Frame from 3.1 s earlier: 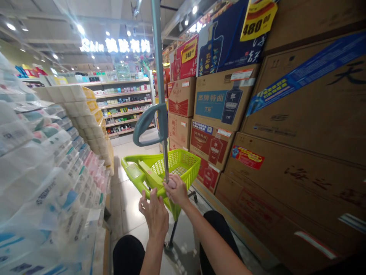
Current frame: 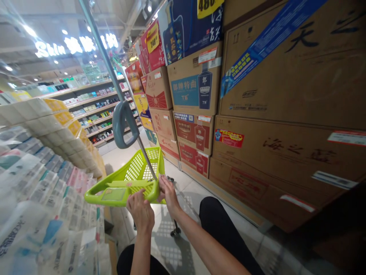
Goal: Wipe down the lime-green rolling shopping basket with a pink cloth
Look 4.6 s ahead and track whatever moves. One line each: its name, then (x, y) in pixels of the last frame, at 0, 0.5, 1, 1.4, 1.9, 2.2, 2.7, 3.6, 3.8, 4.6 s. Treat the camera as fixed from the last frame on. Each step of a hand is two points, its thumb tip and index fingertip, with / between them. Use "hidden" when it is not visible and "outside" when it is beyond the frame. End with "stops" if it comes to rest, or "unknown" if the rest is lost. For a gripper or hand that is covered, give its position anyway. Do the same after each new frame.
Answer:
lime-green rolling shopping basket: (134, 180) (129, 182) (129, 180) (132, 182) (136, 182) (140, 181) (143, 179) (144, 176) (144, 177) (144, 182)
pink cloth: (162, 183) (160, 176) (158, 167) (157, 159) (165, 149) (176, 175) (167, 187) (156, 182) (160, 169) (155, 180)
left hand: (144, 198)/(146, 191) (136, 200)/(141, 198) (138, 200)/(142, 197) (148, 199)/(153, 197) (161, 194)/(159, 187) (124, 192)/(123, 190) (137, 193)/(134, 189) (141, 195)/(142, 197) (144, 195)/(145, 196) (117, 208)/(123, 196)

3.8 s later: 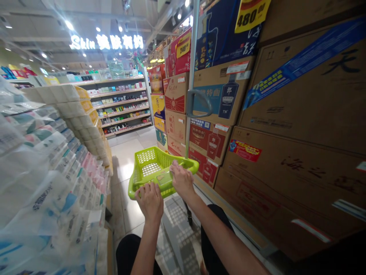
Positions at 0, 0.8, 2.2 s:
lime-green rolling shopping basket: (158, 170) (159, 174) (152, 177)
pink cloth: (174, 166) (169, 174) (171, 160)
left hand: (157, 186)/(156, 188) (134, 191)/(138, 183) (163, 200)/(164, 202)
right hand: (170, 174)/(166, 171) (168, 181)/(163, 174) (171, 165)/(167, 159)

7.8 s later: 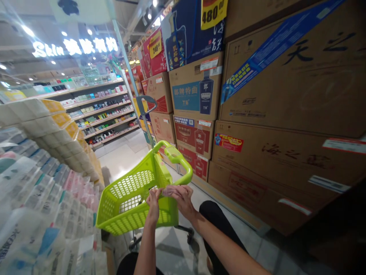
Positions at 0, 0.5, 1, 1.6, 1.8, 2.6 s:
lime-green rolling shopping basket: hidden (145, 194) (145, 197) (143, 199) (143, 201) (150, 200)
pink cloth: (174, 191) (193, 168) (192, 158) (186, 161) (187, 174) (165, 192)
right hand: (176, 199)/(170, 197) (190, 180)/(183, 173) (194, 160)/(190, 160) (185, 163)/(181, 163) (183, 179)/(180, 173) (166, 197)/(160, 190)

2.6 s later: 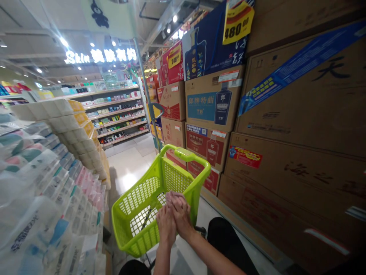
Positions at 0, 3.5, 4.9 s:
lime-green rolling shopping basket: (157, 205) (152, 193) (154, 191)
pink cloth: (173, 198) (177, 192) (160, 201)
left hand: (168, 211)/(170, 205) (165, 191)/(172, 196) (139, 217)/(148, 219)
right hand: (174, 204)/(168, 195) (177, 196)/(178, 189) (167, 200)/(161, 194)

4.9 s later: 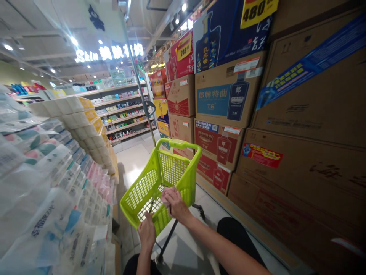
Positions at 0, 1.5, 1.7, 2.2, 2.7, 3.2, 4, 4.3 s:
pink cloth: (168, 196) (177, 213) (174, 213) (183, 200) (188, 181) (189, 188) (184, 191) (186, 207)
left hand: (147, 211)/(155, 213) (151, 215)/(159, 214) (159, 212)/(166, 213) (161, 208)/(169, 213) (165, 207)/(171, 211) (163, 227)/(168, 227) (170, 226)/(170, 221) (159, 222)/(162, 223)
right hand: (174, 196)/(168, 190) (173, 220)/(175, 207) (175, 217)/(175, 207) (182, 201)/(181, 194) (187, 183)/(186, 175) (189, 187)/(187, 182) (184, 203)/(177, 202) (187, 209)/(180, 208)

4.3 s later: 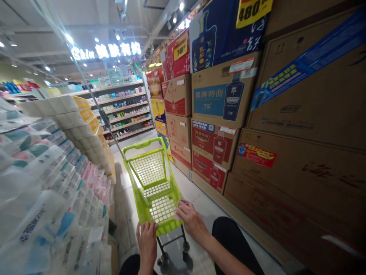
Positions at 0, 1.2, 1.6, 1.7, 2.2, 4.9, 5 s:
lime-green rolling shopping basket: (154, 189) (158, 188) (158, 188) (157, 187) (158, 189) (138, 191) (136, 194)
pink cloth: (182, 208) (186, 221) (190, 220) (196, 205) (206, 203) (184, 208) hidden
left hand: (155, 224)/(158, 225) (175, 225)/(178, 216) (174, 225)/(178, 217) (175, 225)/(178, 217) (179, 222)/(181, 217) (173, 208)/(174, 207) (169, 209)/(169, 205)
right hand: (183, 210)/(176, 210) (194, 218)/(183, 213) (194, 222)/(184, 219) (199, 213)/(189, 208) (206, 203)/(206, 194) (185, 215)/(182, 210) unknown

